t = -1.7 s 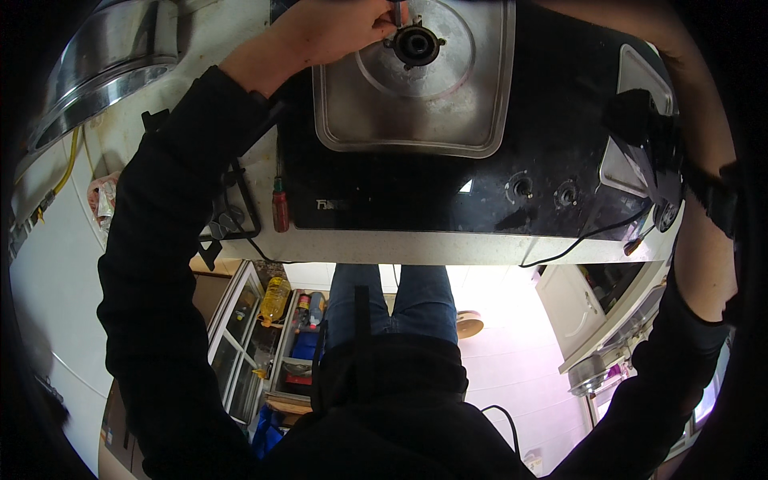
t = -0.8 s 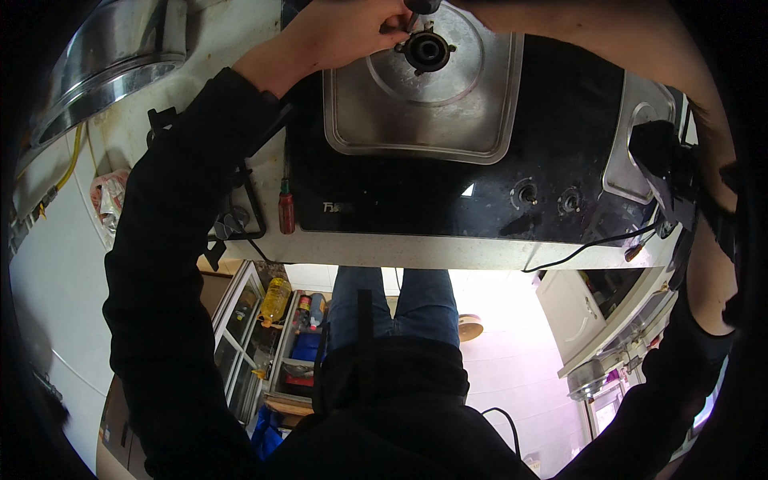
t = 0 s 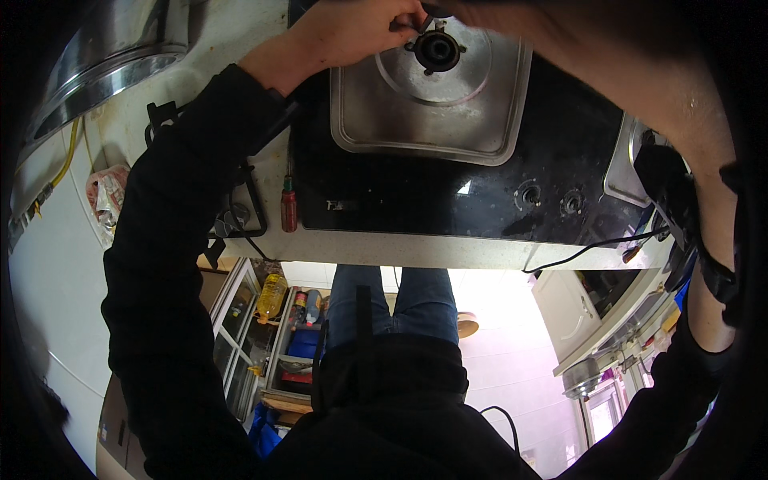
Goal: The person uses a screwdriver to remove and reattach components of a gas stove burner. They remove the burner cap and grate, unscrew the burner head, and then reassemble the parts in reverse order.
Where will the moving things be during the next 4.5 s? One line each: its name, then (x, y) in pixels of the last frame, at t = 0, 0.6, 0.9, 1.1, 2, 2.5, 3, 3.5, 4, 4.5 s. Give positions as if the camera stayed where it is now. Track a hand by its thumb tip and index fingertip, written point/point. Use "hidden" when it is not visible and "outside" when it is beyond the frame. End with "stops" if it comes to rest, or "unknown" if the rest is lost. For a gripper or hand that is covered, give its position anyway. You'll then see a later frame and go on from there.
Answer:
black and red handled screwdriver: (437, 8) (453, 5) (451, 7) (444, 18) (458, 13) (459, 2) (455, 2) (459, 10) (458, 7) (483, 7)
left hand: (425, 35)/(437, 14) (411, 37)/(415, 22) (404, 34)/(407, 14) (406, 29)/outside (417, 36)/(419, 24) (420, 41)/(420, 27) (418, 40)/(426, 27) (418, 40)/(426, 28) (408, 27)/(423, 12) (375, 25)/outside
right hand: (526, 77)/(511, 21) (534, 67)/(514, 11) (525, 67)/(506, 11) (519, 65)/(501, 11) (541, 86)/(525, 33) (549, 70)/(532, 21) (555, 67)/(536, 15) (553, 67)/(531, 18) (540, 58)/(513, 11) (519, 23)/outside

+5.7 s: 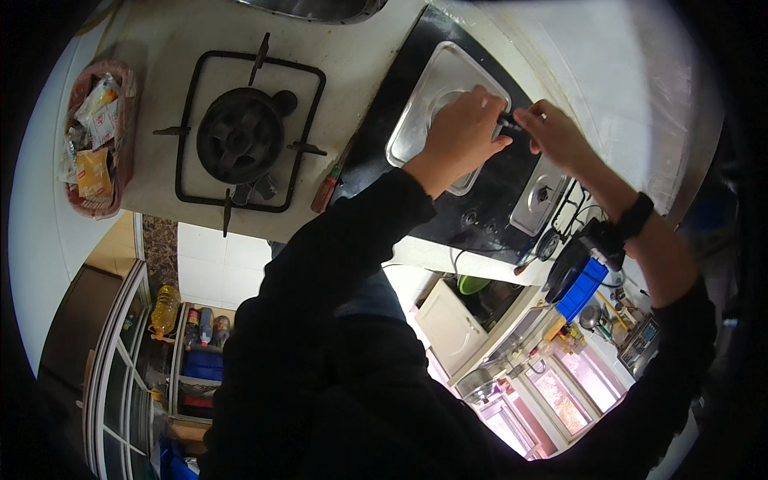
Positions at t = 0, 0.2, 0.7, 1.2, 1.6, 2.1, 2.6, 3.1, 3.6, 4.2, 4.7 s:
black and red handled screwdriver: (508, 121) (513, 121) (517, 123) (524, 120) (532, 126) (536, 140) (528, 133) (525, 130) (527, 122) (534, 125) (534, 125)
left hand: (503, 134)/(499, 108) (507, 136)/(505, 116) (510, 136)/(516, 112) (525, 129)/(529, 107) (522, 134)/(525, 115) (533, 145)/(531, 130) (525, 136)/(530, 112) (515, 139)/(519, 117) (521, 127)/(522, 109) (525, 129)/(523, 117) (528, 134)/(526, 123)
right hand: (513, 110)/(528, 125) (538, 142)/(526, 118) (525, 146)/(524, 121) (534, 143)/(534, 110) (537, 146)/(536, 117) (537, 151)/(538, 117) (535, 149)/(537, 121) (532, 150)/(531, 122) (531, 132)/(537, 109) (538, 130)/(537, 117) (536, 127)/(537, 119)

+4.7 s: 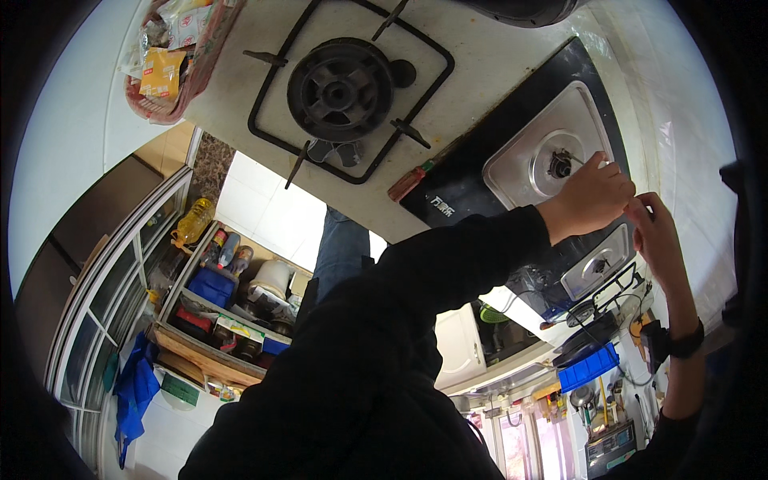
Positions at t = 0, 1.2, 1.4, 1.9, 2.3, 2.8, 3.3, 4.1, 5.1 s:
black and red handled screwdriver: (628, 204) (627, 203) (623, 210) (629, 207) (627, 211) (631, 207) (623, 195) (611, 190) (611, 183)
left hand: (619, 209)/(622, 198) (619, 212)/(626, 192) (615, 216)/(628, 193) (626, 215)/(638, 191) (620, 220)/(631, 198) (622, 216)/(637, 191) (608, 215)/(627, 181) (572, 231)/(590, 214) unknown
right hand: (629, 207)/(633, 200) (627, 216)/(634, 205) (621, 226)/(634, 203) (628, 218)/(639, 192) (624, 225)/(635, 205) (628, 218)/(637, 191) (621, 201)/(627, 211) (618, 217)/(625, 194) (617, 197)/(626, 195)

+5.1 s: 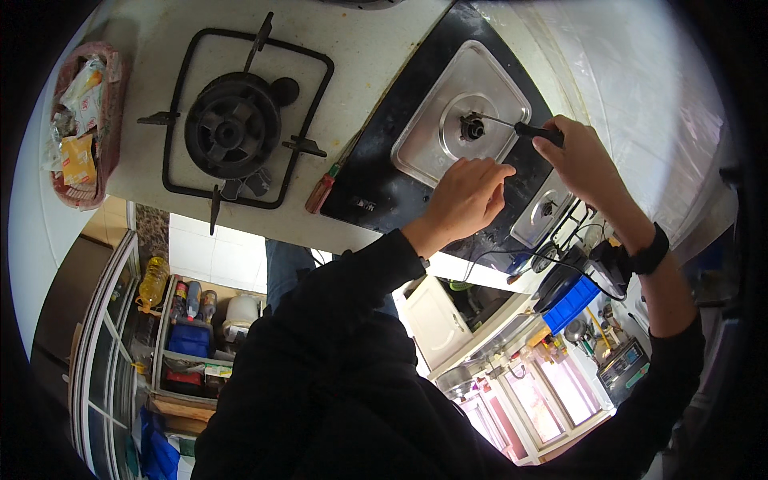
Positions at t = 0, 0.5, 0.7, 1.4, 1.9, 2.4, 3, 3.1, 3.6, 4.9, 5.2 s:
black and red handled screwdriver: (528, 131) (548, 150) (497, 158) (343, 65) stops
round spoked metal burner head: (232, 126) (232, 126) (232, 126) (232, 126) (228, 124) (303, 212) (439, 234) (445, 239) (432, 214) (439, 181) (449, 176)
right hand: (538, 142)/(549, 137) (561, 165)/(570, 160) (499, 191)/(495, 167) (320, 137)/(330, 114) (268, 123)/(282, 107) (357, 227)/(360, 226) (452, 244)/(468, 245) (460, 244)/(474, 239) (453, 220)/(455, 204) (453, 197)/(460, 180) (461, 191)/(469, 175)

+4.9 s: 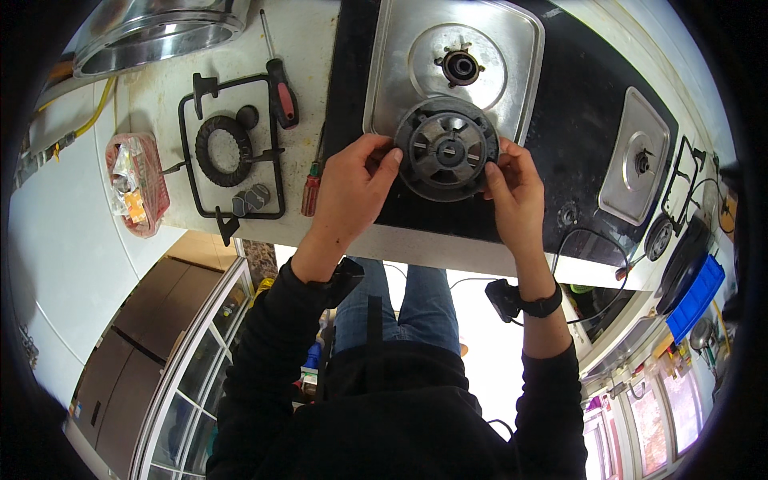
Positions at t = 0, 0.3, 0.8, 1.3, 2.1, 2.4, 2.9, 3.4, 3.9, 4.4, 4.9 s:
round spoked metal burner head: (446, 149) (453, 138) (463, 74) (461, 76) (471, 68) (468, 71) (464, 71) stops
left hand: (397, 154)/(390, 151) (404, 137)/(398, 132) (413, 71)/(403, 66) (412, 75)/(403, 72) (422, 62)/(413, 57) (419, 67)/(408, 63) (418, 68)/(409, 69) (416, 66)/(414, 45) (416, 66)/(413, 42) (419, 66)/(418, 36) (428, 84)/(418, 52)
right hand: (487, 167)/(491, 142) (493, 156)/(499, 133) (504, 96)/(510, 78) (502, 99)/(508, 79) (509, 96)/(515, 78) (507, 96)/(512, 80) (504, 96)/(511, 78) (509, 88)/(512, 66) (507, 86)/(510, 66) (509, 88)/(511, 64) (519, 99)/(524, 76)

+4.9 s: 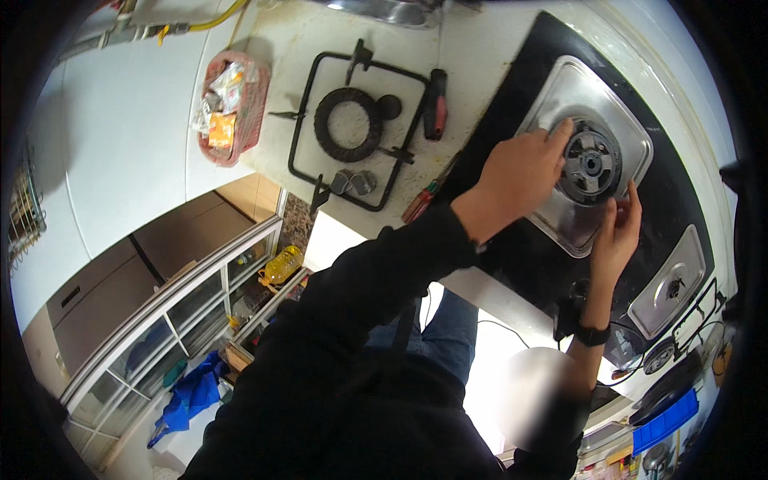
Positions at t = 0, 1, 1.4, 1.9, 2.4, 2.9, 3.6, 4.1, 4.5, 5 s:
dark ridged burner cap ring: (348, 125) (367, 119) (363, 121) (344, 129) (490, 195) (582, 156) (581, 159) (583, 159) (582, 159) (588, 162)
left hand: (556, 163)/(560, 131) (337, 126)/(325, 138) (332, 126)/(329, 152) (321, 146)/(320, 173) (455, 199)/(427, 200) (562, 149)/(534, 144) (557, 153)/(532, 148) (554, 152)/(535, 141) (556, 151)/(539, 138) (399, 140)/(390, 120)
right hand: (610, 202)/(622, 185) (456, 239)/(452, 228) (406, 173)/(409, 154) (357, 132)/(382, 117) (512, 229)/(528, 230) (596, 190)/(607, 200) (566, 205)/(621, 166) (571, 202)/(624, 165) (571, 200)/(622, 167) (541, 270)/(550, 254)

